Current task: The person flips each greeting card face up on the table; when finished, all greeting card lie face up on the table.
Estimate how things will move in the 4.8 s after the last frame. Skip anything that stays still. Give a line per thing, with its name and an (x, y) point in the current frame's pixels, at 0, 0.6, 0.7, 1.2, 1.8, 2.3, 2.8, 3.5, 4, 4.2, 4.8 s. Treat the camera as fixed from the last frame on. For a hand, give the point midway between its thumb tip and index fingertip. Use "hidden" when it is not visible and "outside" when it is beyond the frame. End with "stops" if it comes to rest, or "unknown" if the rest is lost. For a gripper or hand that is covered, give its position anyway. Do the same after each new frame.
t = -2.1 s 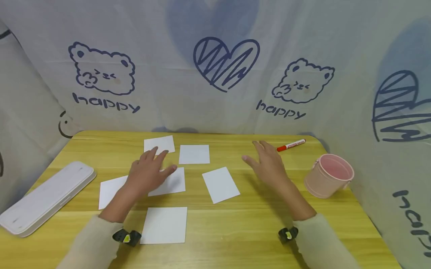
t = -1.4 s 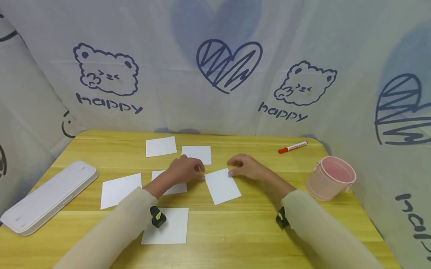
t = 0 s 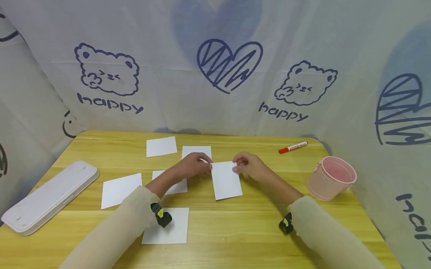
white greeting card with red calligraphy: (226, 180) (220, 185) (219, 186) (221, 181) (231, 168) (223, 187) (229, 167) (222, 182) (231, 173) (235, 170) (244, 164)
left hand: (211, 164) (210, 162) (211, 164) (212, 158) (215, 163) (220, 167) (212, 157) (217, 166) (214, 161) (220, 156) (229, 152)
right hand: (231, 164) (231, 169) (231, 171) (236, 168) (245, 156) (225, 166) (243, 154) (230, 163) (242, 159) (246, 157) (251, 153)

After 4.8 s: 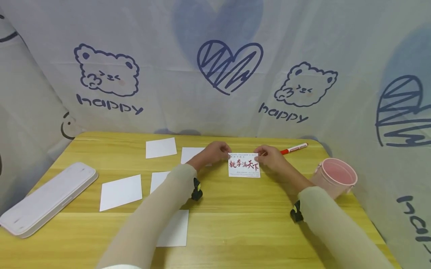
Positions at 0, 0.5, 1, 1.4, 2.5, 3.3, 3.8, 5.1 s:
white greeting card with red calligraphy: (192, 153) (192, 153) (192, 153) (192, 153) (192, 156) (195, 154) (210, 176) (218, 185)
left hand: (229, 153) (232, 155) (212, 144) (187, 144) (184, 148) (187, 141) (196, 160) (214, 174)
right hand: (251, 154) (253, 157) (246, 148) (219, 147) (207, 149) (211, 145) (226, 164) (230, 177)

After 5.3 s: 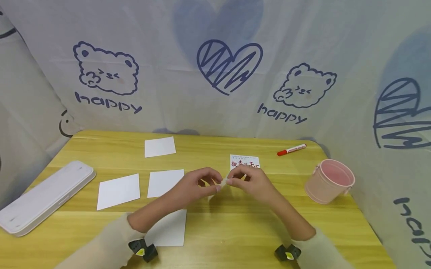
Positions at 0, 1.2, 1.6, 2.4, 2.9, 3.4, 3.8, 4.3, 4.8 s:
white greeting card with red calligraphy: (222, 185) (226, 180) (228, 167) (241, 194) (250, 196) (252, 191) stops
left hand: (219, 181) (212, 164) (209, 163) (220, 181) (232, 182) (232, 179) (227, 174) (174, 164) (157, 170)
right hand: (226, 178) (233, 165) (242, 156) (250, 176) (259, 183) (258, 179) (256, 177) (213, 169) (183, 171)

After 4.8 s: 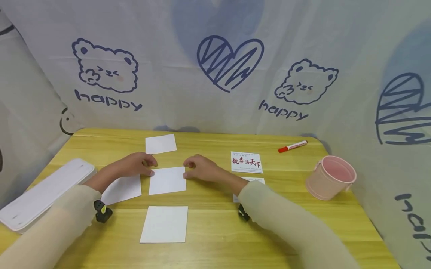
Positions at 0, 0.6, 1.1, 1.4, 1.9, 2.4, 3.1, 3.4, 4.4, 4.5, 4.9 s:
white greeting card with red calligraphy: (168, 181) (167, 178) (171, 173) (188, 171) (213, 174) (211, 180) (221, 170) (215, 180) (219, 165) (218, 162) (213, 159)
left hand: (158, 168) (158, 167) (162, 159) (175, 155) (197, 156) (203, 159) (209, 161) (210, 161) (203, 151) (202, 149) (200, 146)
right hand: (184, 169) (185, 169) (190, 159) (205, 157) (228, 162) (229, 171) (236, 158) (229, 164) (232, 150) (230, 149) (224, 148)

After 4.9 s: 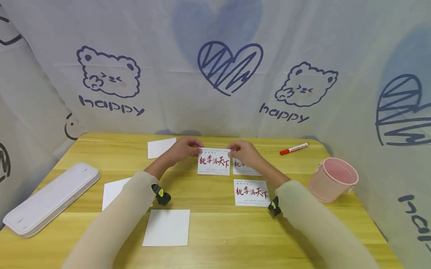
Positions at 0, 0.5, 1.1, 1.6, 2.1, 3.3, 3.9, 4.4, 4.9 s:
dark floral greeting card with white back: (167, 227) (167, 227) (167, 227) (167, 227) (167, 227) (166, 228) (168, 229) (170, 225) (187, 203)
left hand: (202, 149) (203, 149) (204, 152) (198, 151) (170, 186) (157, 211) (157, 212) (158, 208) (174, 186)
right hand: (225, 150) (225, 152) (225, 153) (222, 153) (197, 194) (188, 211) (188, 210) (189, 207) (203, 188)

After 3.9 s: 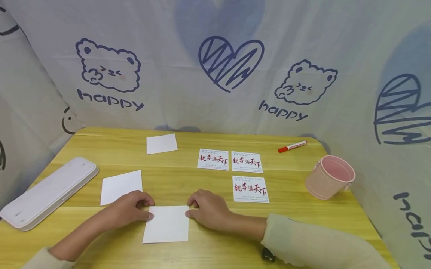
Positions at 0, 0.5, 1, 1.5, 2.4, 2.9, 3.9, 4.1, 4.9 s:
dark floral greeting card with white back: (166, 224) (169, 221) (186, 199) (205, 182) (219, 176) (219, 175) (220, 163) (219, 160) (217, 178)
left hand: (156, 208) (157, 204) (173, 182) (193, 162) (217, 178) (205, 165) (201, 157) (200, 159) (203, 164)
right hand: (187, 206) (188, 203) (202, 184) (221, 172) (222, 168) (228, 157) (236, 153) (236, 152) (229, 160)

